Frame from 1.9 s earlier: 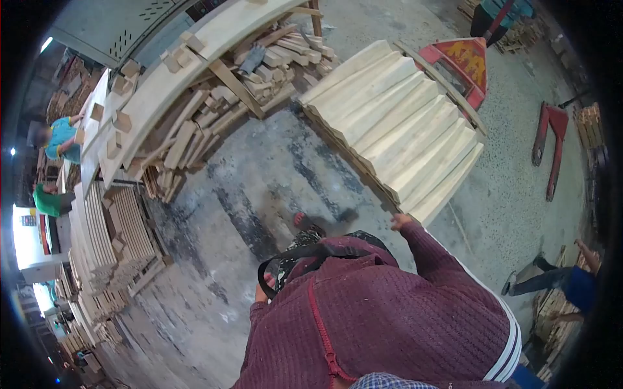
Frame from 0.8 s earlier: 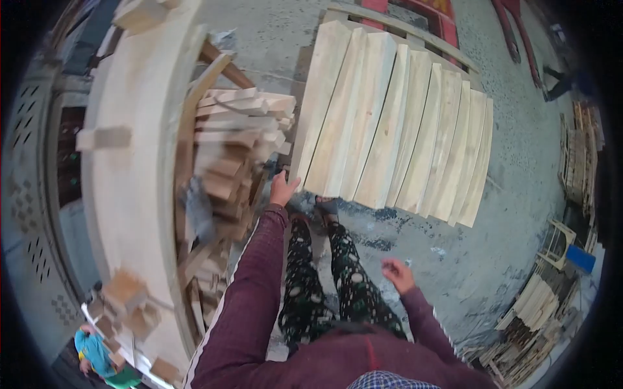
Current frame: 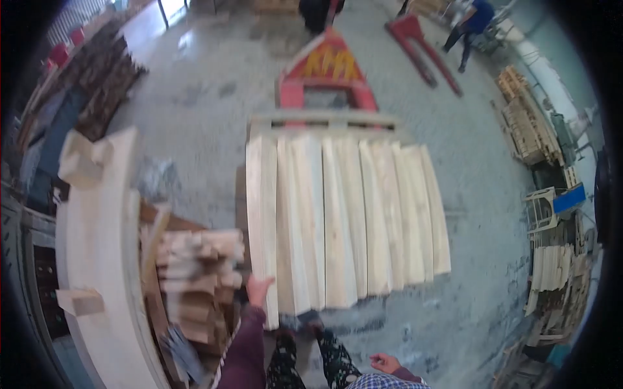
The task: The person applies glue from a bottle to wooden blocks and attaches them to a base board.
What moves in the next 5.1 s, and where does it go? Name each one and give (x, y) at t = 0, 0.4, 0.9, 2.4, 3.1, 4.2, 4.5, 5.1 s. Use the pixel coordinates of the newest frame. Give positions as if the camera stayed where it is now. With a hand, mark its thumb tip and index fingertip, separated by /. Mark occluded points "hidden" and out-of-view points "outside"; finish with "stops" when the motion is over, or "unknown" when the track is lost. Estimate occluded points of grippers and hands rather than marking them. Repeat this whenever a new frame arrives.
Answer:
long pale wooden beam: (261, 224) (265, 278) outside hidden hidden hidden hidden hidden
left hand: (273, 279)/(263, 274) (283, 375)/(260, 363) unknown
right hand: (371, 365)/(370, 357) (320, 319)/(328, 295) (114, 350)/(131, 303) (59, 308)/(81, 264) (59, 311)/(79, 276) (68, 295)/(73, 271) outside (315, 365)/(306, 352)

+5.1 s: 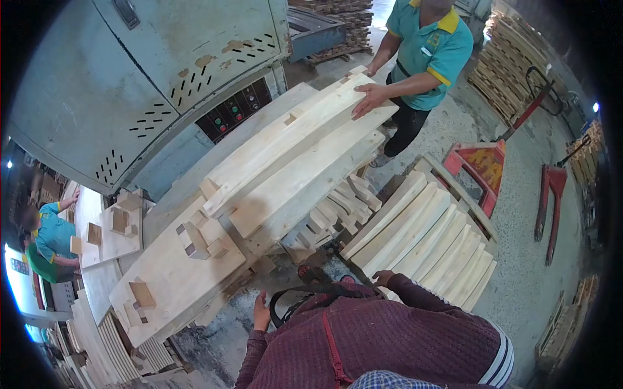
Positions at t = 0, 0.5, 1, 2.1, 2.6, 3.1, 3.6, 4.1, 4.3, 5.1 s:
plywood base board with blocks: (170, 275) (170, 275) (170, 275) (158, 281) (180, 262) (186, 256) (196, 259) stops
wooden block with a purple corner: (134, 313) (134, 313) (134, 313) (134, 313) (134, 313) (164, 286) (170, 280) (158, 283) (153, 288) (140, 299)
left hand: (274, 301)/(263, 291) (277, 318)/(268, 313) (277, 319)/(269, 313) (132, 288)/(124, 281) (160, 264)/(154, 263) (158, 285)/(138, 281) (169, 294)/(147, 289) (145, 294)/(133, 294) (141, 299)/(129, 300) (131, 311)/(122, 312)
right hand: (371, 287)/(372, 278) (371, 273)/(372, 266) (375, 277)/(375, 268) (192, 271)/(174, 254) (230, 228)/(219, 221) (238, 223)/(231, 218) stops

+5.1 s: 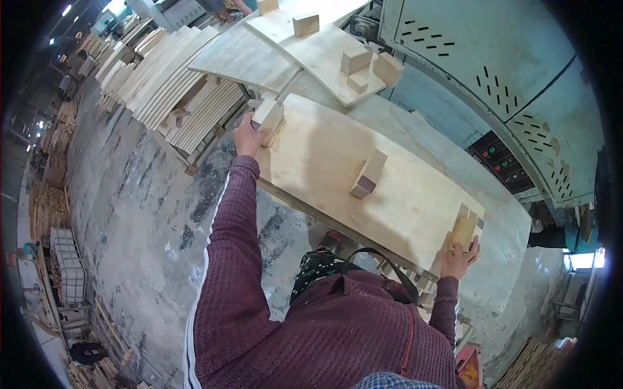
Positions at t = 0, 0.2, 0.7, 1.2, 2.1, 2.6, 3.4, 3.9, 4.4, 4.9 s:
wooden block with a purple corner: (268, 116) (268, 117) (266, 120) (268, 121) (269, 124) (302, 186) (248, 112) (242, 103) (244, 107) (250, 109)
left hand: (268, 130)/(255, 115) (270, 131)/(255, 116) (273, 139)/(265, 135) (274, 143)/(267, 139) (265, 138)/(258, 128) (289, 180)/(293, 165) (242, 141)/(248, 123) (247, 143)/(256, 125) stops
right hand: (450, 254)/(456, 244) (451, 254)/(456, 245) (451, 253)/(457, 244) (451, 252)/(457, 243) (445, 252)/(457, 239) (302, 219)/(324, 162) (248, 132)/(268, 112) (242, 122)/(260, 104) (241, 126)/(259, 107) (244, 128)/(263, 110)

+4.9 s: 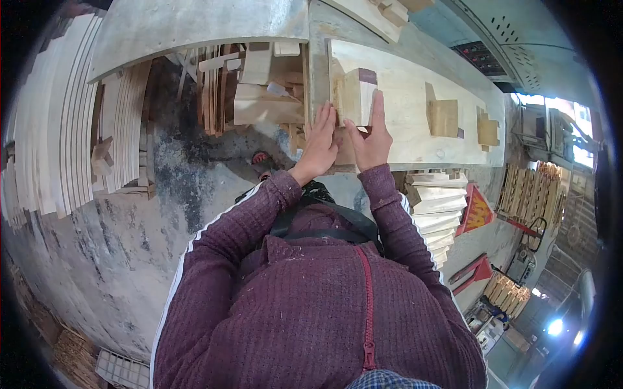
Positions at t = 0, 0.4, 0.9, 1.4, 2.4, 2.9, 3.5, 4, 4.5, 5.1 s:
wooden block with a purple corner: (360, 96) (360, 96) (363, 98) (361, 96) (359, 95) (361, 96) (371, 101) (377, 107) stops
small white glue bottle: (277, 89) (277, 89) (277, 89) (277, 89) (267, 85) (281, 103) (308, 97) (329, 88) (326, 100) (301, 77)
left hand: (337, 140)/(332, 106) (334, 140)/(334, 105) (335, 142)/(331, 106) (326, 135)/(327, 105) (263, 92)/(264, 79) (285, 114)/(276, 95) (311, 105)/(307, 88) (329, 95)/(330, 80) (327, 107)/(330, 93) (308, 92)/(304, 71)
right hand: (350, 124)/(382, 93) (347, 122)/(384, 93) (354, 127)/(394, 92) (356, 116)/(379, 88) (352, 114)/(376, 90) (352, 112)/(374, 99) (369, 116)/(385, 105) (380, 122)/(387, 110) stops

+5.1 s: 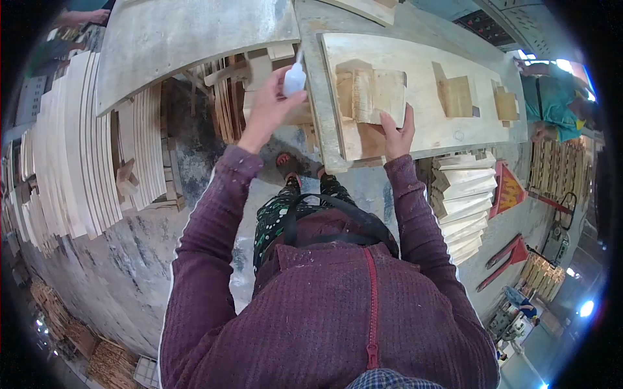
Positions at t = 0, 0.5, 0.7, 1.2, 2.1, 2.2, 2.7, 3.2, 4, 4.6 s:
plywood base board with blocks: (432, 95) (432, 95) (432, 95) (432, 95) (432, 95) (432, 95) (432, 95) (447, 103) (446, 105) (413, 123)
wooden block with a purple corner: (380, 96) (381, 98) (375, 95) (360, 90) (357, 95) (357, 95) (357, 95) (357, 95) (314, 92) (306, 106)
small white glue bottle: (294, 80) (322, 79) (258, 88) (255, 105) (270, 87) (269, 87) hidden hidden hidden hidden
left hand: (303, 93)/(296, 72) (327, 89)/(322, 70) (276, 93)/(264, 86) (268, 108)/(257, 94) (273, 92)/(263, 79) (274, 94)/(265, 80) (260, 99)/(253, 95) (318, 126)/(315, 125) (298, 128)/(292, 122) outside
right hand: (382, 113)/(393, 100) (384, 114)/(394, 102) (377, 112)/(393, 98) (352, 109)/(375, 94) (385, 137)/(415, 113) (408, 157)/(430, 142) (424, 210)/(435, 204) (505, 156)/(509, 156) (502, 147)/(502, 148) (501, 170)/(502, 175)

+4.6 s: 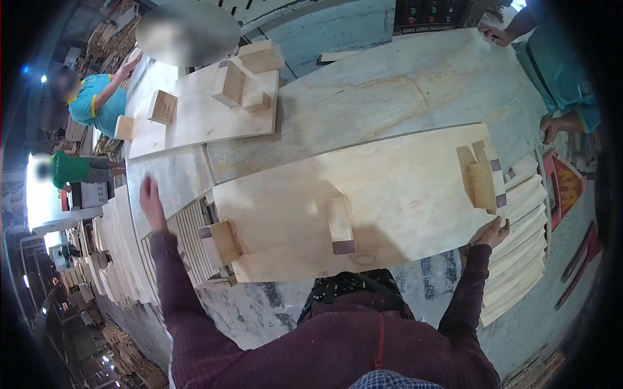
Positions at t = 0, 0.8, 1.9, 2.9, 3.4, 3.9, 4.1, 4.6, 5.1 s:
plywood base board with blocks: (350, 209) (404, 194) (444, 258) (446, 246) (489, 341) (512, 386) (521, 387) (527, 388) hidden
wooden block with a purple corner: (220, 243) (220, 243) (220, 243) (219, 247) (303, 293) (495, 327) (533, 319) (557, 324) hidden
plywood jig board with blocks: (195, 112) (283, 85) (452, 21) stops
left hand: (153, 182)/(149, 176) (365, 75)/(340, 66) (440, 310)/(436, 302) (237, 256)/(243, 248) (326, 295)/(332, 283) (485, 337)/(488, 326) (528, 325)/(528, 318) (553, 326)/(554, 322) unknown
right hand: (500, 216)/(508, 219) (501, 222)/(508, 221) (498, 316)/(498, 309) (510, 199)/(501, 200) (517, 332)/(510, 328) outside outside outside outside

